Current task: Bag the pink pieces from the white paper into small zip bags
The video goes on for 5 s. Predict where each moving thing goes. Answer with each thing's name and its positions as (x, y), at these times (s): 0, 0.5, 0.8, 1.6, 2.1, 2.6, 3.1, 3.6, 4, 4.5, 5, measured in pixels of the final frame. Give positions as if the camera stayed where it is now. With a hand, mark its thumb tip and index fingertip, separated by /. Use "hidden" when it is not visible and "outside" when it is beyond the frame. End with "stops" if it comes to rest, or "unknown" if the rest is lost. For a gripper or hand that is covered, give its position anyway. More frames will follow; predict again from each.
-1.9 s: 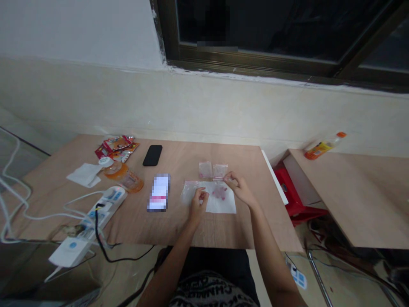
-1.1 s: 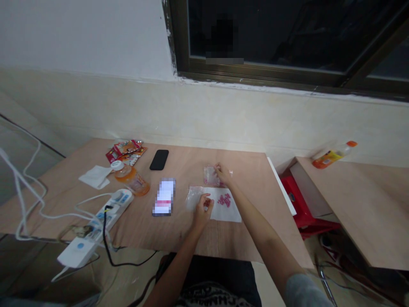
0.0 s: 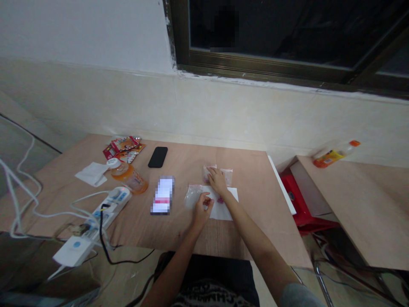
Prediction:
small clear zip bag: hidden (196, 195) (198, 192) (201, 193) (213, 199) stops
left hand: (212, 200)/(211, 195) (217, 204)/(216, 202) (203, 191)/(197, 185) (207, 194)/(197, 182) (220, 206)/(216, 191) (220, 205)/(218, 197) (220, 206)/(218, 194) stops
right hand: (210, 175)/(207, 169) (242, 197)/(243, 195) (241, 198)/(241, 195) (240, 198)/(238, 196) (240, 198)/(238, 196) (231, 196)/(230, 196) (231, 196)/(230, 198) (231, 195)/(230, 198) (224, 197)/(223, 200) (225, 195)/(224, 198) (229, 192)/(228, 192)

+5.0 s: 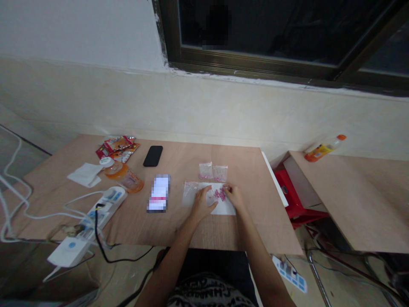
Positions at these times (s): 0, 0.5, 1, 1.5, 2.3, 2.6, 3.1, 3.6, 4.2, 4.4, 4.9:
right hand: (224, 188)/(223, 188) (223, 188)/(223, 189) (215, 193)/(215, 196) (214, 196)/(214, 198) (222, 189)/(222, 189) (221, 189)/(221, 191) (220, 190)/(220, 194) (220, 190)/(219, 195) (224, 190)/(223, 190) stops

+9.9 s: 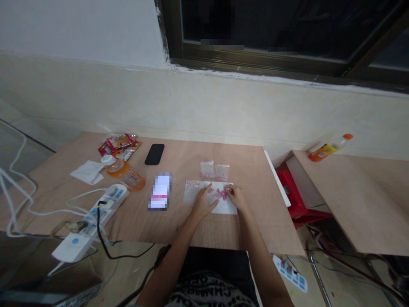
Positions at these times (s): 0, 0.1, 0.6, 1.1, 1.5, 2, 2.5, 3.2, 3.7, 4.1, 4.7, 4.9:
left hand: (217, 200)/(213, 184) (217, 200)/(213, 184) (217, 200)/(212, 183) (217, 201)/(213, 184) (217, 201)/(212, 184) (215, 197)/(209, 183) (211, 193)/(212, 194) (209, 191)/(210, 195) (209, 192)/(208, 195) (212, 194)/(211, 195) stops
right hand: (226, 191)/(224, 190) (226, 191)/(224, 190) (226, 190)/(225, 191) (226, 189)/(225, 190) (219, 191)/(217, 194) (221, 191)/(221, 190) (224, 192)/(223, 186) (217, 192)/(214, 184) (215, 192)/(213, 181) (214, 193)/(212, 181) (214, 193)/(213, 185) (216, 191)/(215, 183)

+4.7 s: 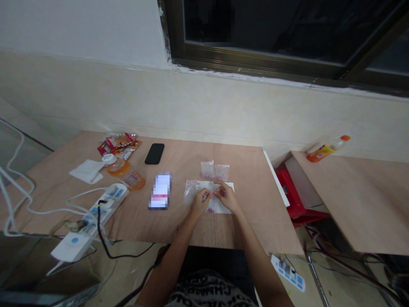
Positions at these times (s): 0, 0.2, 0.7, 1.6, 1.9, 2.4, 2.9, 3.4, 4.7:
small clear zip bag: (213, 202) (213, 201) (213, 199) (224, 170) stops
small clear zip bag: hidden hidden hidden hidden (191, 190) (191, 190) (194, 187) (200, 190) (211, 193)
left hand: (212, 194)/(212, 196) (211, 193)/(213, 194) (207, 189)/(208, 192) (210, 192)/(208, 187) (211, 193)/(209, 189) (213, 198)/(214, 195) (198, 187)/(187, 179) (206, 194)/(202, 180) (216, 198)/(211, 186)
right hand: (214, 192)/(213, 184) (216, 191)/(215, 183) (214, 195)/(216, 183) (227, 170)/(233, 163) (233, 183)/(235, 179) (236, 187)/(236, 187) stops

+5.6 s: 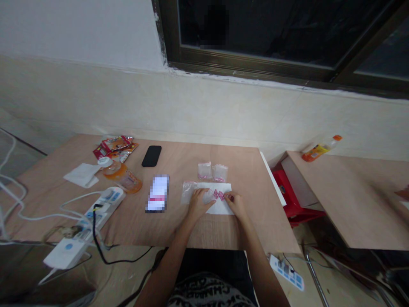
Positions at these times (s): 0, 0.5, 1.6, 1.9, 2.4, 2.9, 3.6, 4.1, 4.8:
right hand: (224, 195)/(223, 197) (223, 193)/(222, 196) (221, 192)/(220, 193) (221, 192)/(220, 194) (221, 192)/(220, 193) (214, 192)/(213, 194) (223, 193)/(222, 193) (222, 194)/(220, 194) (217, 192)/(217, 195)

